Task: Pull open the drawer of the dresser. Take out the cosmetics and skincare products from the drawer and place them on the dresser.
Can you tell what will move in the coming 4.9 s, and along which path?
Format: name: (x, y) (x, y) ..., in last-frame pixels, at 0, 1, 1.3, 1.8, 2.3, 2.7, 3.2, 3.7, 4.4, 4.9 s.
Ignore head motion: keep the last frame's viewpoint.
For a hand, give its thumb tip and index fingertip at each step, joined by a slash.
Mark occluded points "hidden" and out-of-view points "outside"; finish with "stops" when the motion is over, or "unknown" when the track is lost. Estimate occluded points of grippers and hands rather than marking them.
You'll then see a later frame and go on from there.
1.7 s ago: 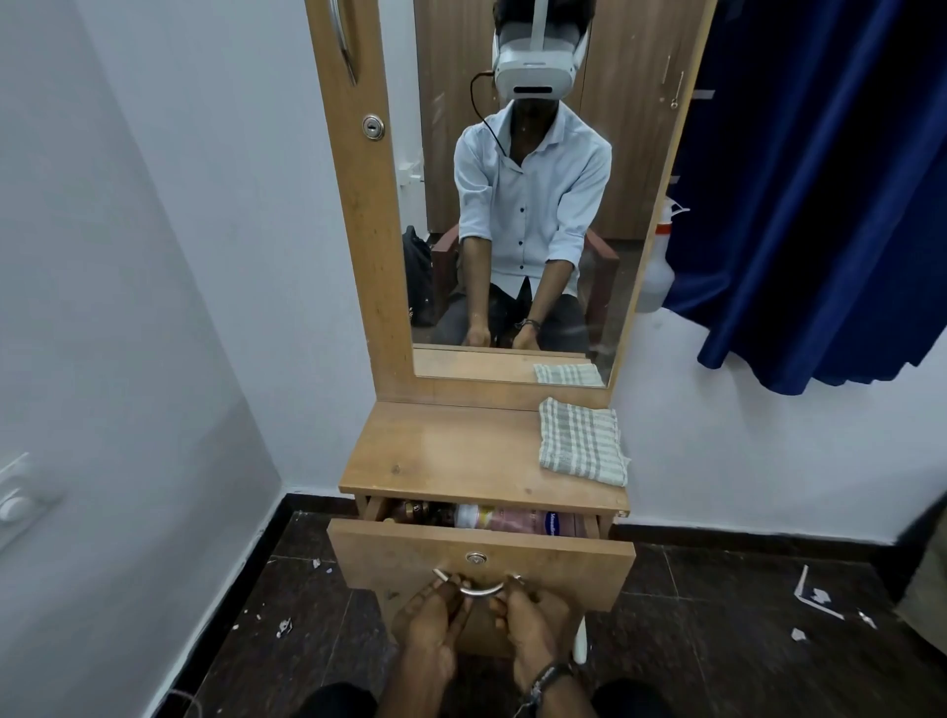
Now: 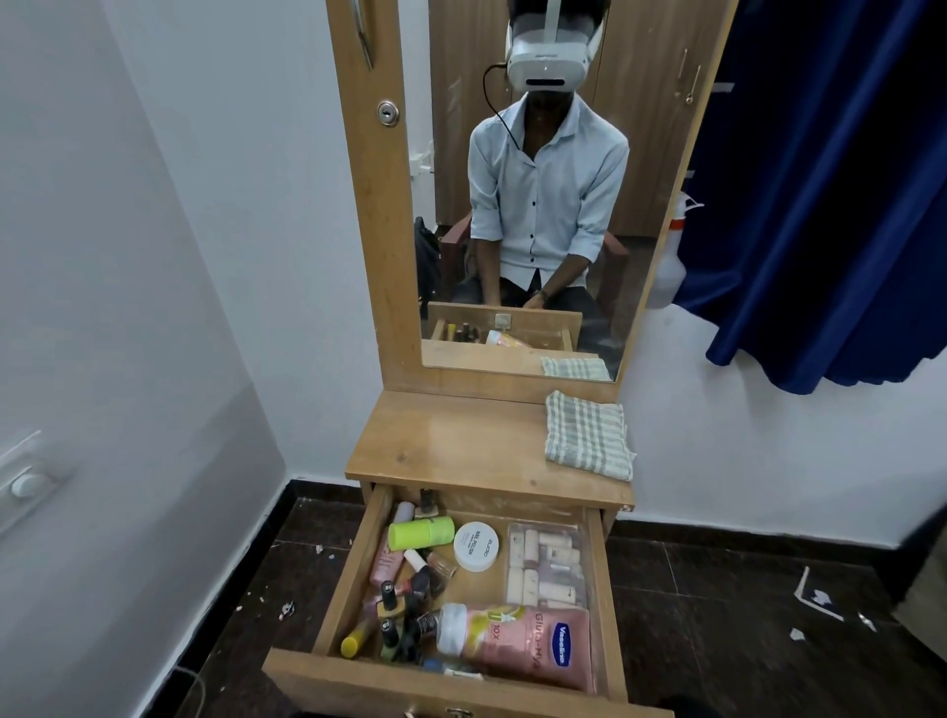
clear plastic cosmetics box: (543, 567) (543, 567) (543, 567) (543, 567) (543, 567) (548, 582) (546, 582) (522, 572) (409, 438) (415, 422)
pink Vaseline lotion tube: (516, 640) (516, 640) (516, 640) (514, 660) (512, 674) (511, 684) (513, 682) (496, 678) stops

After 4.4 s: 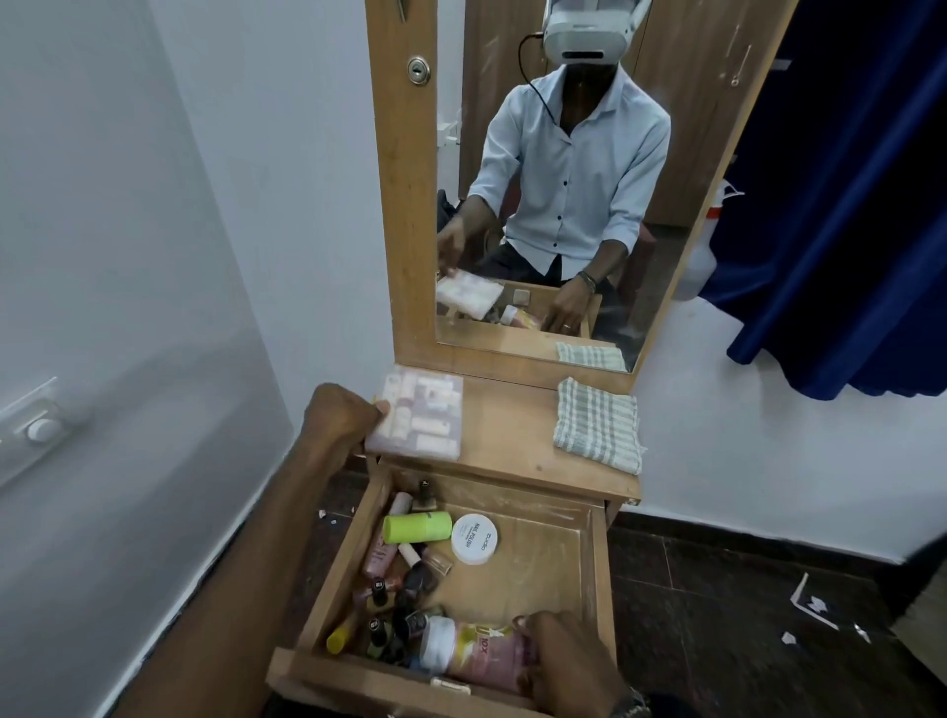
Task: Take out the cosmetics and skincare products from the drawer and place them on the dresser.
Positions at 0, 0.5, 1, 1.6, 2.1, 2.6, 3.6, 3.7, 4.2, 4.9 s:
clear plastic cosmetics box: (417, 413) (423, 397) (422, 392) (415, 393) (403, 395) (396, 413) stops
pink Vaseline lotion tube: (485, 653) (480, 650) (477, 648) (477, 650) (478, 648) (520, 613) (413, 316) (416, 313) (412, 316) (411, 320)
left hand: (389, 404)/(370, 426) (402, 384)/(380, 390) (437, 418)/(403, 382) (424, 422)/(394, 401) (437, 436)/(434, 392) (482, 659)/(487, 613) (426, 364)/(409, 343) (429, 361)/(410, 339) (428, 362)/(409, 344) (389, 424)/(355, 374)
right hand: (530, 628)/(511, 603) (525, 658)/(505, 629) (526, 672)/(516, 641) (526, 669)/(518, 644) (522, 669)/(503, 623) (526, 600)/(527, 543) (468, 636)/(487, 607) (467, 637)/(488, 611) (467, 609)/(488, 587) (470, 608)/(490, 592)

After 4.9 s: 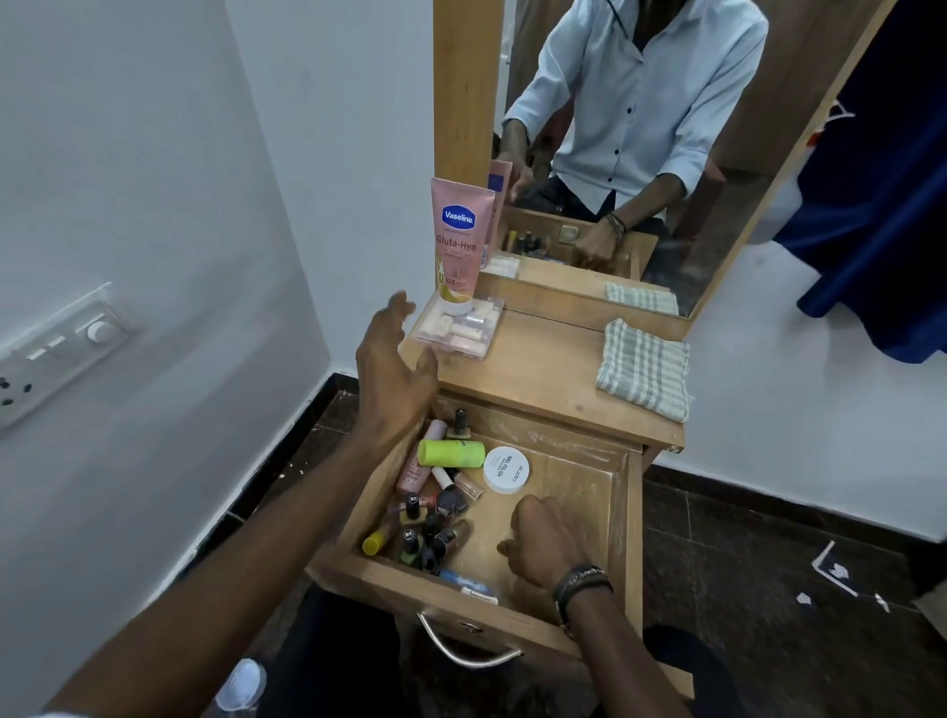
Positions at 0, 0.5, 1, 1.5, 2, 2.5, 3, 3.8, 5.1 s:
lime green bottle: (451, 453) (451, 453) (462, 455) (482, 475) (505, 458) (454, 333) (423, 331) stops
small pink bottle with pale cap: (417, 465) hidden hidden hidden hidden hidden hidden (431, 419) (455, 330)
nail polish with gold cap: (450, 539) (458, 539) (465, 539) (484, 537) stops
left hand: (431, 348)/(399, 295) (431, 450)/(439, 439) (435, 465)/(443, 441) (487, 484)/(488, 455) (488, 429)/(486, 425) (430, 444)/(439, 439) (442, 449)/(443, 435) (452, 432)/(429, 449) (416, 442)/(428, 426)
right hand: (499, 533)/(519, 521) (438, 525)/(461, 534) (463, 550)/(474, 540) (480, 542)/(512, 527) (486, 474)/(508, 465) (429, 350)/(459, 335) (408, 348)/(432, 339) (470, 360)/(471, 373) (464, 344)/(463, 344)

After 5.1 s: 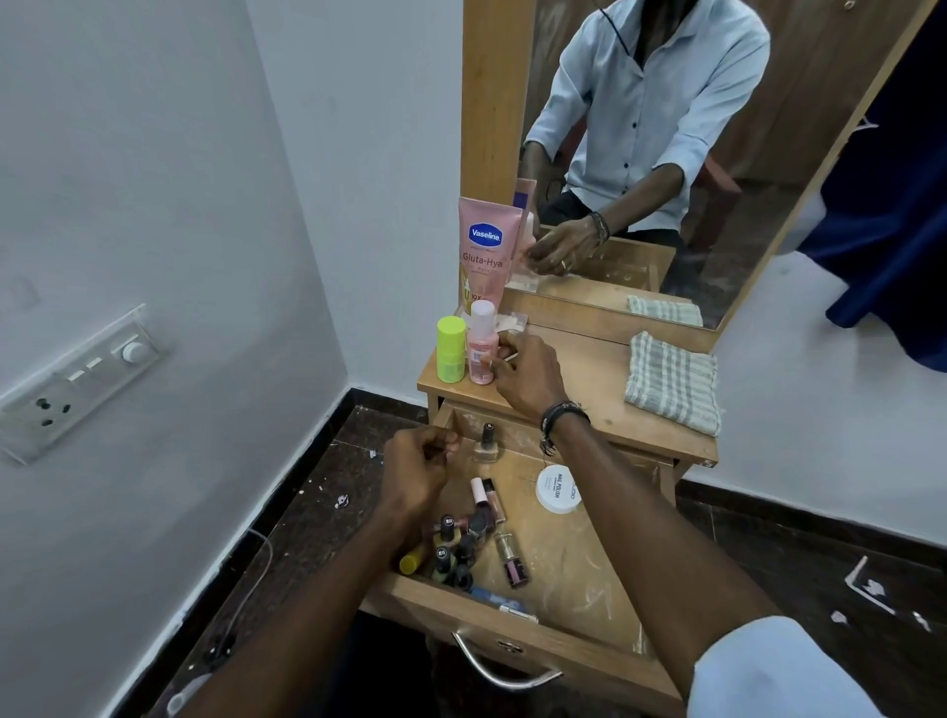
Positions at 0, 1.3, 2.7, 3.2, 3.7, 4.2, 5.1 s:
round white cream jar: (558, 489) (553, 487) (544, 343) (540, 335) (548, 336) stops
nail polish with gold cap: (512, 558) (512, 558) (512, 558) (512, 558) (512, 558) (511, 568) (544, 451)
dark nail polish with white cap: (481, 500) (481, 500) (481, 500) (481, 500) (481, 500) (484, 492) (489, 477)
left hand: (445, 458)/(457, 441) (462, 455)/(470, 445) (463, 461)/(470, 463) (462, 460)/(470, 464) (469, 473)/(475, 477) (498, 493)/(477, 474) (487, 479)/(490, 458)
right hand: (492, 359)/(490, 359) (555, 481)/(561, 457) (532, 340)/(557, 323) (531, 343)/(553, 325) (528, 404)/(539, 433) (514, 540)/(520, 535) (542, 453)/(540, 438)

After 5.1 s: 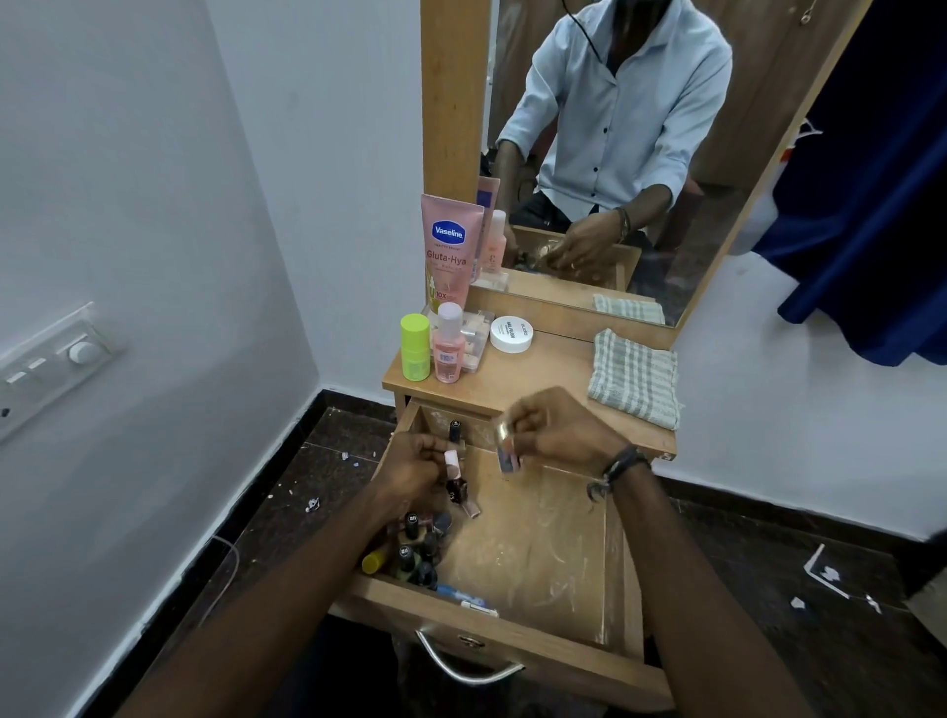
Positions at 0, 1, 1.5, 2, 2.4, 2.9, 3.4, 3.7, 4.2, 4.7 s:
nail polish with gold cap: (506, 447) (495, 343) (496, 340) (496, 340) (496, 340) hidden hidden hidden hidden hidden
dark nail polish with white cap: (454, 475) (456, 478) (457, 471) (492, 433) (500, 362) (491, 351) (495, 343) stops
square clear nail polish with black cap: (456, 434) (456, 434) (456, 434) (456, 434) (456, 434) (456, 434) (454, 436) (461, 441) (490, 412) (489, 367)
left hand: (453, 477)/(456, 456) (460, 479)/(457, 457) (462, 470)/(460, 452) (492, 424)/(493, 414) (452, 421)/(447, 412) (426, 448)/(435, 433) (442, 440)/(450, 439) (456, 444)/(461, 445) (482, 418)/(495, 405) (439, 445)/(451, 437)
right hand: (505, 449)/(504, 435) (500, 352)/(505, 342) (513, 364)/(520, 349) (494, 453)/(491, 432) (490, 377)/(498, 363) (488, 367)/(498, 355) (508, 384)/(516, 386) (522, 413)/(520, 412) (501, 431)/(503, 417) (494, 383)/(498, 377)

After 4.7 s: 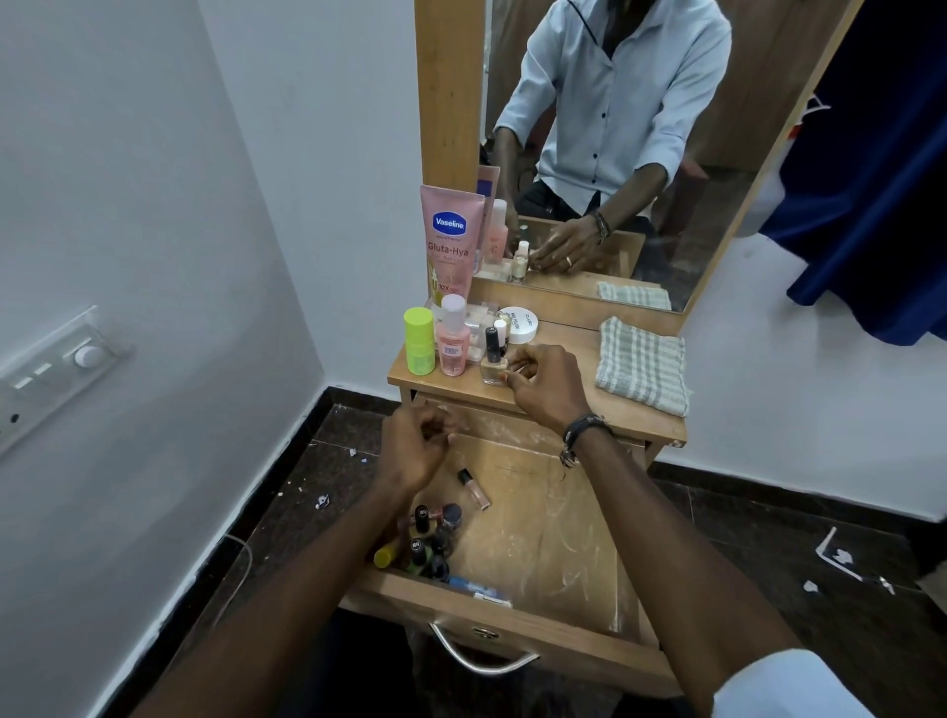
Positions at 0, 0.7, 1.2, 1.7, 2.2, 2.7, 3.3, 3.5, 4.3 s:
small beige makeup vial with black cap: (473, 489) (474, 489) (497, 446) (540, 343) (523, 336) (524, 337) (524, 337) (524, 337) hidden
mauve nail polish with dark cap: (448, 520) (448, 520) (448, 520) (448, 520) (448, 520) (447, 524) (499, 450) (511, 440) (528, 349)
left hand: (447, 438)/(458, 430) (453, 472)/(473, 468) (482, 457)/(486, 457) (482, 450)/(481, 448) (456, 472)/(460, 462) (462, 536)/(472, 508) (508, 423)/(496, 437) (522, 414)/(508, 426) (437, 480)/(456, 467)
right hand: (500, 375)/(504, 369) (536, 373)/(540, 373) (496, 454)/(505, 444) (538, 348)/(538, 350) (529, 347)/(523, 340) (564, 352)/(563, 348) (503, 460)/(506, 436) (505, 463)/(507, 442) (530, 365)/(530, 344)

